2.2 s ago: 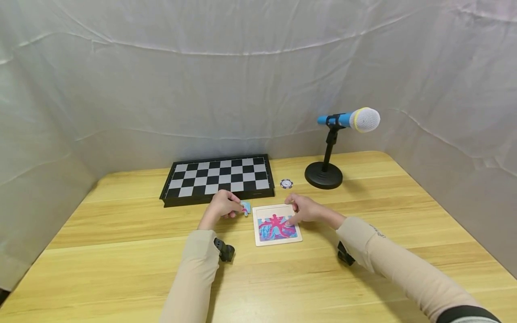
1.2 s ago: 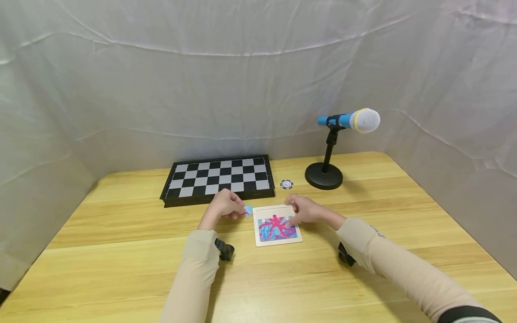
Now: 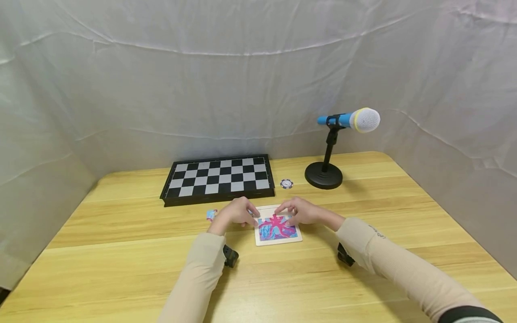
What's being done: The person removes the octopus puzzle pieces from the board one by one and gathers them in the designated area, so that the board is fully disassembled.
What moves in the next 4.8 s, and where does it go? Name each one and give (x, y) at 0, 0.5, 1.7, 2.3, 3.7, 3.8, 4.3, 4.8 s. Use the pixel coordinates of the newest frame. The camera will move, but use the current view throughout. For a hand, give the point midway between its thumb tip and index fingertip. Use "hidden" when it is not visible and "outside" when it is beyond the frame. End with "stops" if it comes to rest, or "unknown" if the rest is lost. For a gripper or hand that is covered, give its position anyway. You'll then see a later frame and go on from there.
right hand: (281, 219) (282, 220) (281, 220) (281, 220) (281, 220) (282, 220) (282, 225) (272, 235)

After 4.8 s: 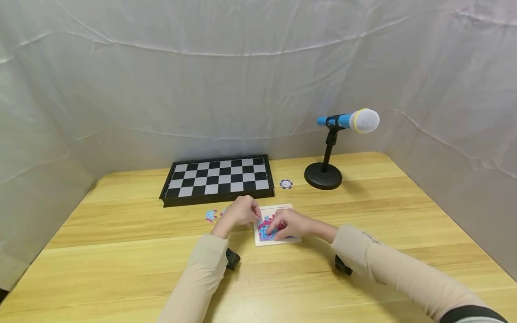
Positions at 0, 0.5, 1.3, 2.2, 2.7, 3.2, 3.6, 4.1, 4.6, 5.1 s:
blue puzzle piece with a pink tentacle: (265, 223) (264, 221) (257, 219) (242, 218) (225, 220) (214, 227) stops
left hand: (261, 220) (259, 217) (253, 215) (238, 214) (220, 216) (210, 222) (208, 225) (208, 222) (218, 216) (234, 212)
right hand: (271, 236) (271, 236) (276, 229) (279, 225) (280, 225) (280, 225) (280, 226) (280, 225) (284, 226) (284, 226)

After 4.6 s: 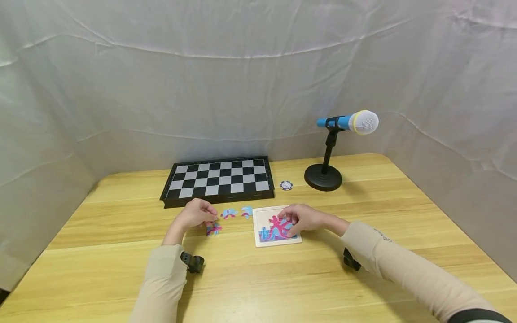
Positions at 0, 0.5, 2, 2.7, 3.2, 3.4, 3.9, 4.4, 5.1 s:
left hand: (218, 217) (235, 213) (272, 218) (273, 219) (274, 218) (274, 217) (274, 215) stops

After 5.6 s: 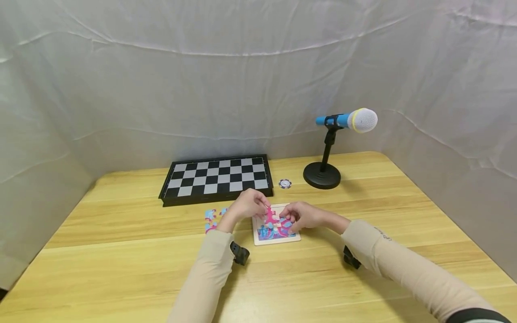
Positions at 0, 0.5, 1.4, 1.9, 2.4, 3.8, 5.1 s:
pink octopus body puzzle piece: (270, 216) (257, 217) (235, 221) (230, 223) stops
left hand: (269, 210) (256, 210) (235, 214) (230, 217) (226, 217) (241, 212) (271, 215)

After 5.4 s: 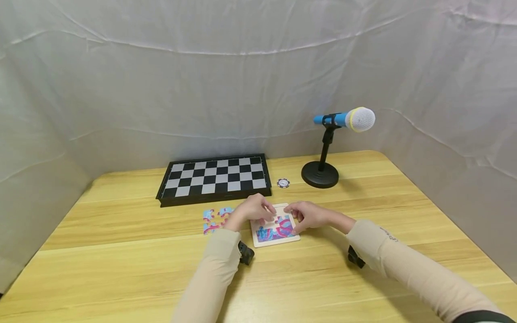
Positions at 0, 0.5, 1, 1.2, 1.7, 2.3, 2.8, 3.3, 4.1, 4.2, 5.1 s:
blue puzzle piece with a curved pink stripe: (284, 221) (284, 221) (285, 220) (285, 220) (285, 220) (285, 220) (284, 219) (276, 218) (254, 216) (251, 216) (243, 223)
left hand: (275, 217) (280, 219) (281, 219) (280, 219) (281, 216) (282, 217) (282, 215) (275, 212) (253, 211) (250, 211) (241, 217)

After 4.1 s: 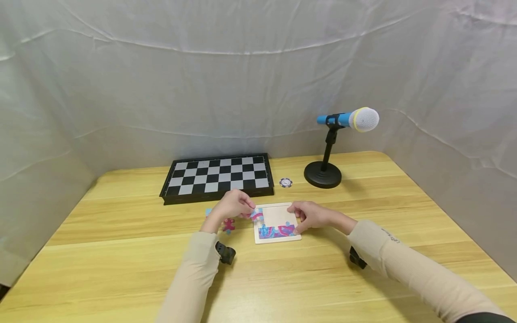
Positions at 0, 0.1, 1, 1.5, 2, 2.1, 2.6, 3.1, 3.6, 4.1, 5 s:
blue puzzle piece with a curved pink stripe: (257, 215) (253, 215) (245, 222) (246, 223) stops
left hand: (255, 210) (253, 210) (244, 216) (243, 218) (244, 218) (244, 217) (250, 216) (259, 219) (263, 226) stops

